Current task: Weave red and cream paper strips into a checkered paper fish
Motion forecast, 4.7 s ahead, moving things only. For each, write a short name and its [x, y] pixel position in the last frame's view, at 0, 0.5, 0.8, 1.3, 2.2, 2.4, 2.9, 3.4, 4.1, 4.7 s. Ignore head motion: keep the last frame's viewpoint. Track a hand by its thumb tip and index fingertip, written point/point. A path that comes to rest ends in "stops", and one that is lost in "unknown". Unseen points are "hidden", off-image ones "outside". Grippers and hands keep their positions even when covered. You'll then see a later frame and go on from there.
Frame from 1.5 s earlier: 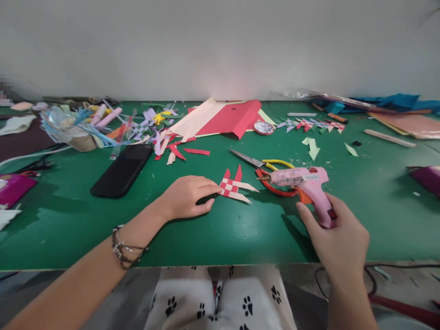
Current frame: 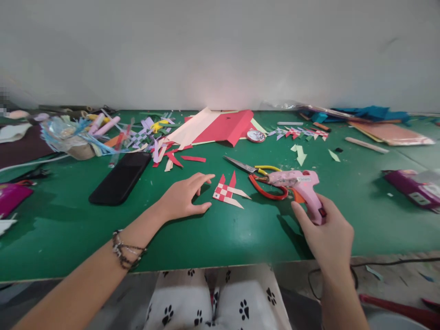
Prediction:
red and cream woven paper fish: [225, 192] [225, 192] [225, 192] [227, 191] [212, 160] [209, 165] [218, 184] [219, 188] [219, 189] [218, 176]
pink hot glue gun: [301, 186] [366, 173] [361, 173] stops
left hand: [209, 202]/[216, 178] [212, 204]/[214, 184] [213, 204]/[213, 189] [212, 204]/[214, 189] [198, 172]/[202, 177] [200, 172]/[201, 188] [214, 186]/[209, 204] [215, 189]/[213, 205] [216, 189]/[211, 206] [210, 182]/[204, 201]
right hand: [294, 202]/[305, 198] [355, 176]/[375, 190] [292, 171]/[279, 161] [234, 188]/[229, 182] [225, 168]/[227, 172] [222, 171]/[224, 173] [219, 173]/[220, 175] [220, 175]/[222, 179] [220, 177]/[222, 181] [226, 166]/[221, 167]

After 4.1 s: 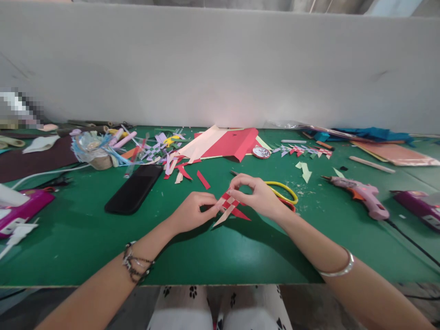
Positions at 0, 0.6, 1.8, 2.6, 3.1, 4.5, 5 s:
red and cream woven paper fish: [228, 203] [228, 191] [218, 181] stops
left hand: [225, 203]/[219, 220] [219, 196]/[212, 214] [217, 190]/[219, 206] [216, 190]/[216, 207] stops
right hand: [229, 191]/[230, 195] [235, 181]/[229, 182] [227, 190]/[227, 196] [222, 192]/[225, 195] [241, 176]/[238, 189] [236, 192]/[232, 184] [249, 163]/[254, 176]

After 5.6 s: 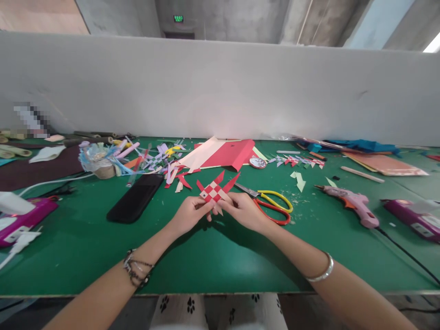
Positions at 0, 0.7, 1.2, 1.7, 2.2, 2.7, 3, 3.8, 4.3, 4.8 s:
red and cream woven paper fish: [214, 192] [204, 183] [202, 182] [207, 187] [206, 191] [207, 185] [198, 178] [211, 186] [219, 181] [260, 160]
left hand: [218, 202]/[217, 216] [209, 190]/[206, 206] [208, 188]/[203, 203] [212, 195]/[209, 210] [214, 202]/[219, 209] [213, 197]/[212, 201] [206, 188]/[203, 195] [211, 195]/[207, 212] [208, 191]/[211, 206] [219, 216]/[215, 228]
right hand: [218, 200]/[227, 212] [270, 160]/[269, 172] [275, 159]/[263, 146] [257, 169]/[249, 176] [263, 165]/[229, 179] [247, 178]/[232, 188] [237, 183]/[233, 189] [227, 196]/[226, 202] [235, 187]/[233, 197] [273, 165]/[268, 172]

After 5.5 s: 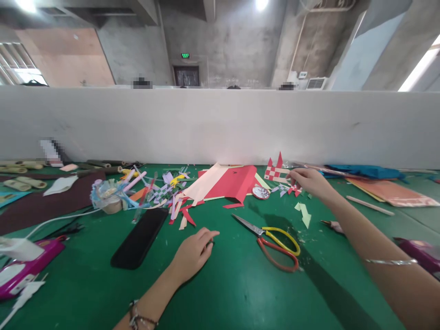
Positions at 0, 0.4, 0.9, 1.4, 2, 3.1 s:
red and cream woven paper fish: [274, 171] [283, 180] [280, 170] [239, 214] [244, 220] [226, 235]
left hand: [207, 238]/[217, 231] [155, 229]/[142, 214] [157, 224]/[143, 215] [242, 246]/[230, 212] [207, 234]/[209, 216] [221, 241]/[223, 260]
right hand: [290, 175]/[286, 182] [292, 178]/[292, 186] [289, 171]/[288, 177] [261, 207]/[260, 223] [266, 217]/[261, 231] [233, 231]/[244, 247]

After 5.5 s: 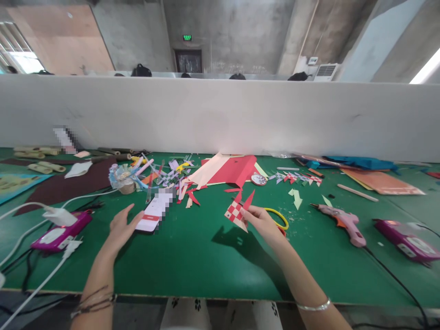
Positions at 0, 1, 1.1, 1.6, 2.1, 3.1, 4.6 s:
red and cream woven paper fish: [236, 213] [240, 215] [243, 213] [247, 210] stops
black smartphone: [154, 212] [154, 212] [154, 212] [154, 212] [150, 224] stops
left hand: [141, 210]/[137, 206] [160, 226]/[158, 216] [152, 228]/[150, 218] [155, 225]/[137, 209] [137, 224]/[141, 219] [146, 201]/[151, 210] [154, 209]/[147, 198]
right hand: [239, 209]/[241, 222] [241, 214]/[240, 220] [246, 211]/[245, 218] [250, 207]/[251, 215] [251, 207]/[252, 216] stops

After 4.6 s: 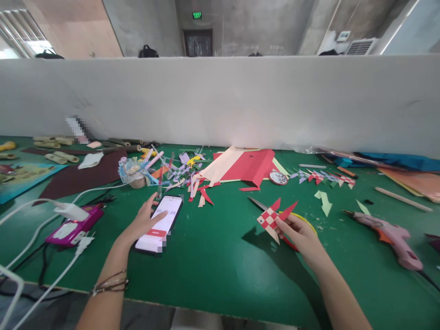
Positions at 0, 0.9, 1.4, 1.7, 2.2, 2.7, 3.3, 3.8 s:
red and cream woven paper fish: [269, 219] [249, 215] [248, 217] [247, 218] [247, 217] [248, 219] [289, 182] [305, 181]
left hand: [165, 208]/[158, 195] [243, 212]/[239, 232] [243, 212]/[239, 233] [244, 213]/[242, 233] [246, 213]/[243, 233] [247, 214]/[243, 237] [248, 218]/[251, 232] [247, 222]/[249, 236]
right hand: [274, 219]/[274, 228] [253, 214]/[252, 219] [250, 216]/[249, 223] [249, 216]/[248, 224] [248, 218]/[247, 224] [250, 218]/[251, 224] [298, 185]/[301, 195] [300, 172]/[303, 168]

